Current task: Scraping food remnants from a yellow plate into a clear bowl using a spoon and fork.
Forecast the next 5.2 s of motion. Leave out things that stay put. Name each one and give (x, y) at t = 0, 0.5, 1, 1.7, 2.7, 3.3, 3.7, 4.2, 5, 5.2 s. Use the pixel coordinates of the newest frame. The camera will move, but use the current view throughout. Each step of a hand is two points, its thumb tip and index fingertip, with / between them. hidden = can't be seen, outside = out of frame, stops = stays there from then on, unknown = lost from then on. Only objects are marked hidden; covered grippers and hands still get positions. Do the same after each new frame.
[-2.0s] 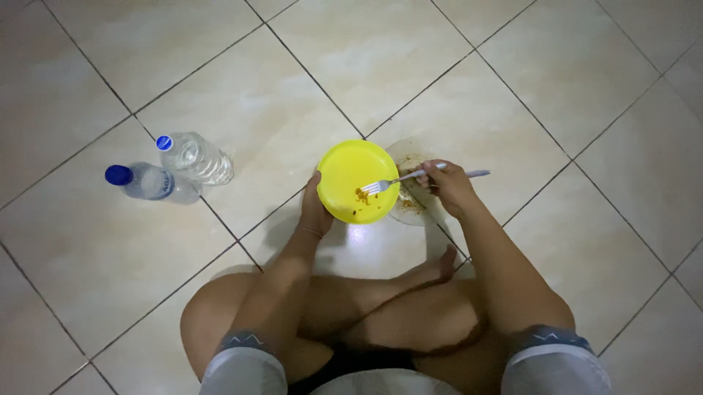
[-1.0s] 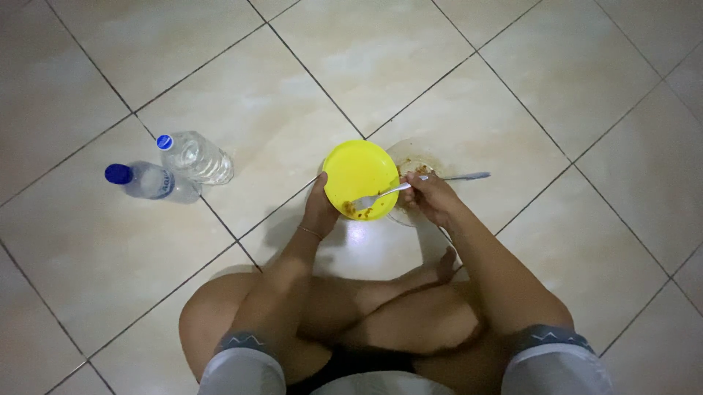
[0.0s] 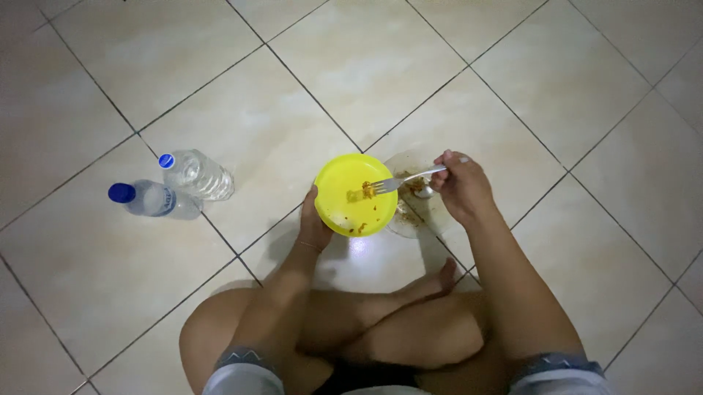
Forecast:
yellow plastic plate: (356, 195) (359, 190) (360, 188) (337, 178) stops
metal fork: (415, 176) (535, 307) (624, 301) (448, 155) (456, 164) (448, 194) (444, 203) stops
metal spoon: (426, 188) (426, 188) (426, 188) (426, 188) (426, 188) (426, 188) (426, 188) (426, 188) (447, 165) (446, 154)
left hand: (314, 186)/(333, 179) (317, 180)/(342, 173) (318, 177)/(344, 170) (298, 176)/(317, 166) (298, 175)/(319, 164) (296, 176)/(317, 167) stops
right hand: (447, 152)/(440, 164) (573, 256)/(565, 276) (610, 250)/(573, 285) (476, 141)/(467, 147) (489, 143)/(481, 153) (463, 185)/(470, 192) (457, 197)/(468, 205) (453, 194)/(483, 180) (456, 185)/(455, 179) (462, 176)/(458, 177)

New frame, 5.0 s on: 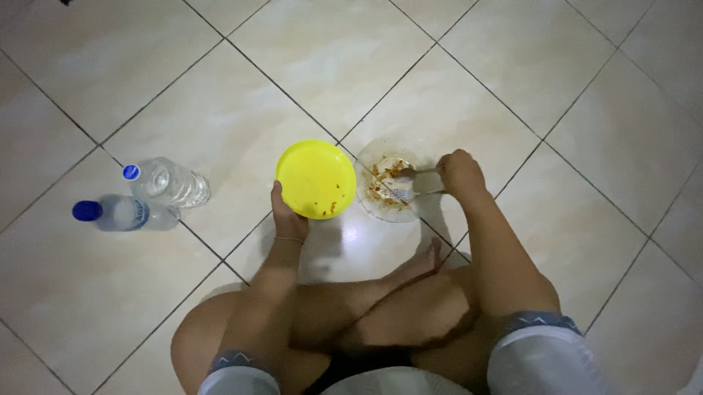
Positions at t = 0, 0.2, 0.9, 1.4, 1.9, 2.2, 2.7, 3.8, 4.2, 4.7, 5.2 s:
metal spoon: (427, 170) (428, 162) (420, 160) (407, 164) (404, 168) (406, 167) (406, 164) (411, 179) (412, 162) (415, 157) (410, 165)
right hand: (440, 173)/(438, 168) (445, 164)/(441, 165) (435, 166)/(436, 165) (422, 169)/(423, 166) (419, 168)/(417, 165) (423, 169)/(422, 166) (424, 164)/(422, 162) (428, 179)/(428, 174) (426, 167)/(426, 165) (431, 162)/(429, 161) (425, 168)/(427, 165)

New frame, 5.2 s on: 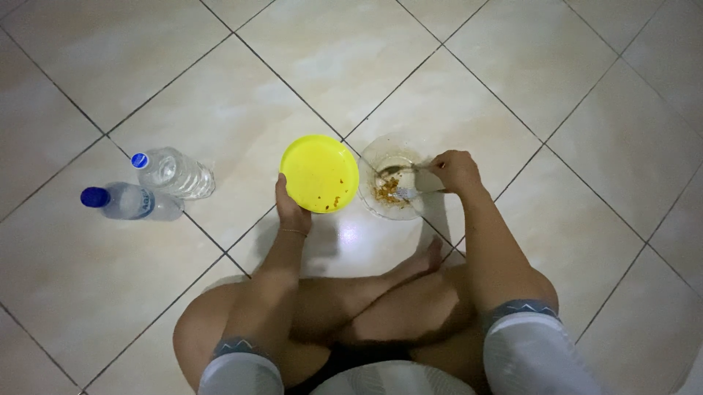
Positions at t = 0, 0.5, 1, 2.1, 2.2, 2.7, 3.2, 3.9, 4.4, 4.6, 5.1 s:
metal spoon: (415, 167) (417, 175) (432, 170) (423, 187) (418, 185) (433, 178) (423, 173) hidden hidden hidden (444, 160)
right hand: (429, 171)/(431, 167) (436, 175)/(436, 172) (447, 175)/(450, 175) (436, 192)/(440, 193) (433, 189)/(436, 188) (442, 185)/(444, 183) (440, 172)/(438, 172) (517, 190)/(512, 197) outside/(693, 155) (603, 117)/(575, 130) (459, 151)/(456, 155)

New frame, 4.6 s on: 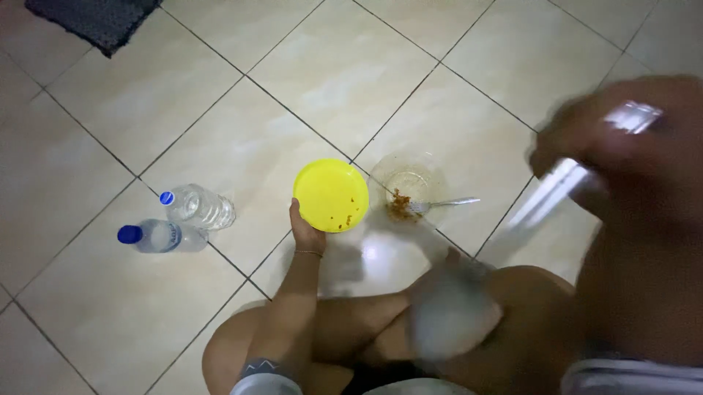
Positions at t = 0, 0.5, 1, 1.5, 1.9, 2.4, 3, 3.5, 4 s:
metal fork: (440, 204) (440, 204) (440, 204) (440, 204) (434, 202) (423, 183) (431, 177) (426, 182) (425, 176)
metal spoon: hidden (438, 165) (434, 169) (427, 171) (414, 172) stops
right hand: (571, 112)/(550, 127) (458, 156)/(455, 160) (452, 164)/(455, 169) (455, 163)/(457, 167) (452, 189)/(463, 199) (440, 172)/(437, 171) (454, 162)/(450, 164) (445, 172)/(441, 174) (450, 166)/(444, 169)

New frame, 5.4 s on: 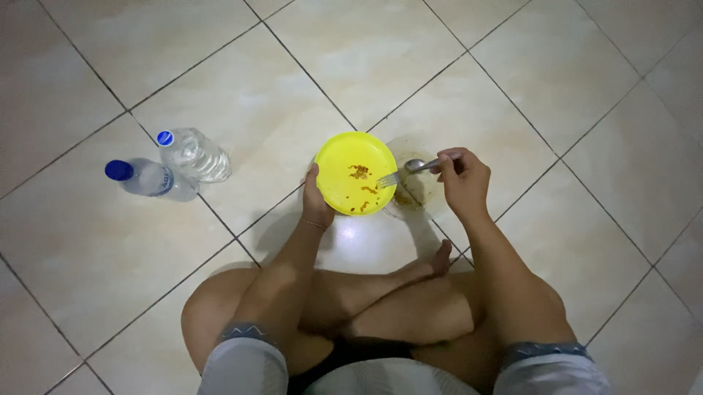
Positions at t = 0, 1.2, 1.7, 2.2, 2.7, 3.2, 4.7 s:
yellow plastic plate: (356, 173) (358, 172) (362, 174) (362, 174) (359, 176) (359, 178) (409, 379)
metal fork: (418, 170) (396, 178) (386, 184) (388, 182) (406, 168) (432, 155) outside
left hand: (314, 165)/(332, 157) (317, 162)/(336, 157) (324, 162)/(341, 158) (323, 163)/(342, 157) (320, 166)/(339, 159) (318, 167)/(337, 160) (342, 348)/(391, 335)
right hand: (442, 154)/(439, 156) (420, 162)/(414, 163) (408, 167)/(406, 173) (413, 165)/(409, 170) (433, 156)/(428, 157) (468, 144)/(461, 144) outside

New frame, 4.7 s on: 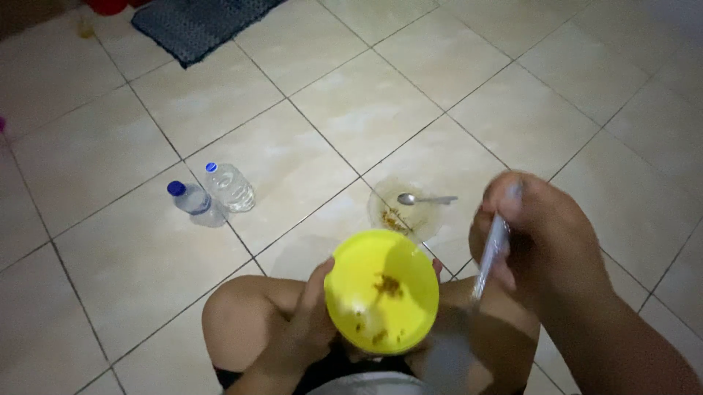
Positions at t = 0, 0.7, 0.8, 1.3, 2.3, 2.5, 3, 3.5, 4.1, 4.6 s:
yellow plastic plate: (382, 292) (363, 301) (360, 285) (368, 225) (366, 216) (366, 215) (353, 200) (348, 192) (356, 196) (365, 208)
metal fork: (481, 280) (484, 313) (452, 272) (407, 206) (445, 197) (434, 184) (409, 196) (395, 200) (386, 209) (375, 206)
left hand: (330, 261)/(369, 262) (308, 281)/(342, 275) (306, 270)/(336, 263) (317, 225)/(344, 213) (321, 213)/(348, 203) (322, 209)/(349, 202) (310, 196)/(335, 188) (309, 192)/(332, 183) (320, 192)/(342, 188) (335, 195)/(356, 193)
right hand: (508, 194)/(492, 215) (533, 234)/(516, 242) (513, 215)/(498, 221) (463, 196)/(447, 196) (473, 178)/(463, 183) (457, 171)/(450, 173) (431, 171)/(423, 178) (418, 176)/(411, 184) (408, 189)/(401, 195) (394, 181)/(387, 188)

